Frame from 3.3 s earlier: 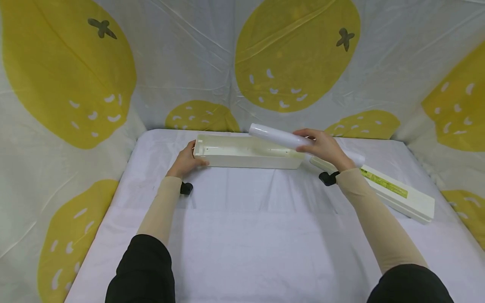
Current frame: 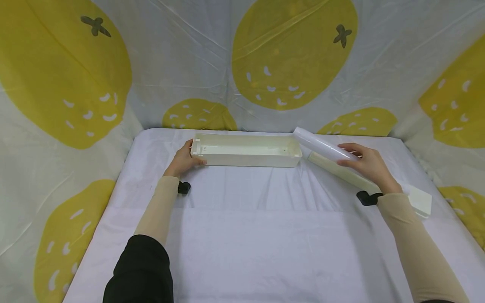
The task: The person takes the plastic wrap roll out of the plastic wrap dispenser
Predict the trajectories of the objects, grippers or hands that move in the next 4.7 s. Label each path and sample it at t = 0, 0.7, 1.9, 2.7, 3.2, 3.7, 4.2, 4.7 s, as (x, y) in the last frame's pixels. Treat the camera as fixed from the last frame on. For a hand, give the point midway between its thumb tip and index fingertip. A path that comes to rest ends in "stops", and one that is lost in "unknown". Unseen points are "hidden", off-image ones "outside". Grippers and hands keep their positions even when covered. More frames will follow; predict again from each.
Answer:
white plastic wrap roll: (352, 161) (359, 166) (361, 174) (363, 181) (362, 184) (361, 185) (358, 187) hidden
right hand: (345, 154) (352, 158) (356, 167) (355, 173) (354, 176) (353, 179) (351, 180) unknown

